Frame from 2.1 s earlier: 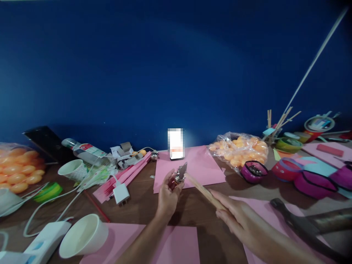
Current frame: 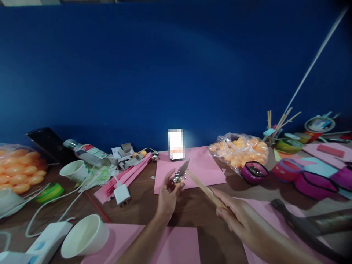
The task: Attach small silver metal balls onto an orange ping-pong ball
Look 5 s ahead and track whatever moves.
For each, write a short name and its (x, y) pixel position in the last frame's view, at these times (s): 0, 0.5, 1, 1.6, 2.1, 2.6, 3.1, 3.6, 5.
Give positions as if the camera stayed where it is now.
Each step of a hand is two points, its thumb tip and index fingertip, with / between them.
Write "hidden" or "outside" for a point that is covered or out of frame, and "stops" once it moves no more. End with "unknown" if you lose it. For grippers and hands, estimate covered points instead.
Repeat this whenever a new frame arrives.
left hand: (183, 183)/(176, 172) (184, 184)/(178, 171) (182, 182)/(176, 170) (178, 179)/(174, 169) (175, 178)/(174, 172) (173, 177)/(173, 171) (173, 177)/(174, 175) (172, 176)/(176, 175) (182, 182)/(177, 171)
right hand: (222, 206)/(210, 190) (220, 205)/(208, 188) (220, 202)/(209, 186) (218, 198)/(208, 189) (215, 199)/(206, 185) (216, 199)/(208, 186) (214, 202)/(205, 188) (214, 199)/(205, 187) (222, 201)/(212, 188)

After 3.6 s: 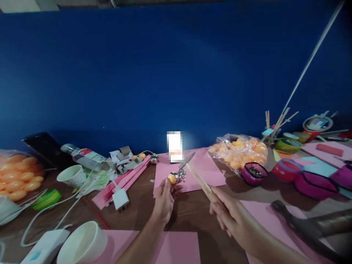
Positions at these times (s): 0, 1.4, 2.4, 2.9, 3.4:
orange ping-pong ball with silver studs: (173, 179) (180, 181) stops
small hammer with light wooden handle: (208, 191) (214, 193) (223, 188) stops
left hand: (171, 180)/(176, 178) (181, 185)/(176, 174) (175, 182)/(174, 175) stops
right hand: (213, 203)/(204, 190) (222, 204)/(211, 191) (233, 196)/(223, 183) (235, 196)/(225, 184) (228, 198)/(214, 183)

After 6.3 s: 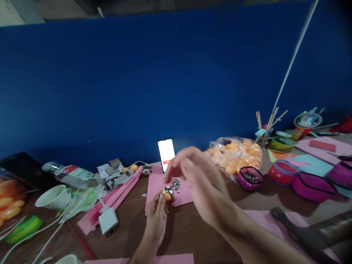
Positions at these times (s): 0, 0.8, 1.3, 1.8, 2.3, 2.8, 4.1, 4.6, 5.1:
left hand: (164, 195)/(167, 192) (161, 196)/(161, 185) (164, 195)/(165, 185) (165, 196)/(166, 186) (167, 196)/(168, 187) stops
right hand: (184, 165)/(172, 175) (181, 191)/(178, 189) (180, 193)/(180, 194) (182, 192)/(181, 195) (182, 191)/(182, 194) (184, 191)/(179, 189) (183, 193)/(180, 194) stops

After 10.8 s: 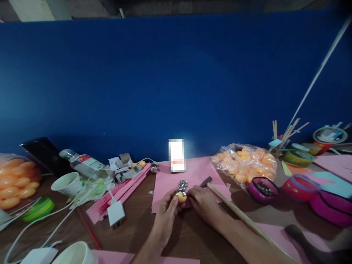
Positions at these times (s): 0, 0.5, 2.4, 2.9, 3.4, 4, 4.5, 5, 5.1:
orange ping-pong ball with silver studs: (181, 196) (181, 195) hidden outside outside outside outside outside outside
left hand: (178, 196)/(179, 189) (178, 196)/(179, 188) outside/(233, 211) outside/(135, 263) outside/(126, 252) outside outside outside outside
right hand: (191, 196)/(188, 197) (193, 191)/(188, 192) (197, 226)/(173, 206) unknown

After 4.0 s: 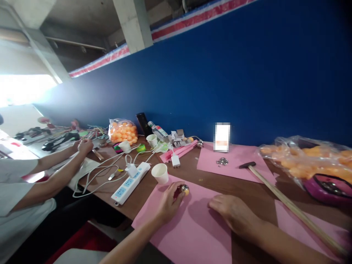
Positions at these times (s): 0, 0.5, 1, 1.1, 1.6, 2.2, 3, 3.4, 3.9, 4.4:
orange ping-pong ball with silver studs: (184, 190) (184, 186) (187, 184) (191, 189) (220, 187) (227, 191) (228, 194) (228, 194) (227, 195) (226, 192)
left hand: (183, 192)/(185, 185) (183, 187)/(184, 181) (186, 188)/(185, 178) (190, 193)/(189, 181) (220, 191)/(216, 179) (229, 196)/(224, 183) (231, 200)/(225, 185) stops
right hand: (217, 207)/(215, 215) (217, 202)/(212, 204) (237, 202)/(229, 201) (240, 204)/(234, 203) (239, 193)/(236, 191) (243, 198)/(239, 195) (239, 202)/(235, 198) (239, 203)/(234, 199) (238, 204)/(233, 201) (238, 205)/(233, 204)

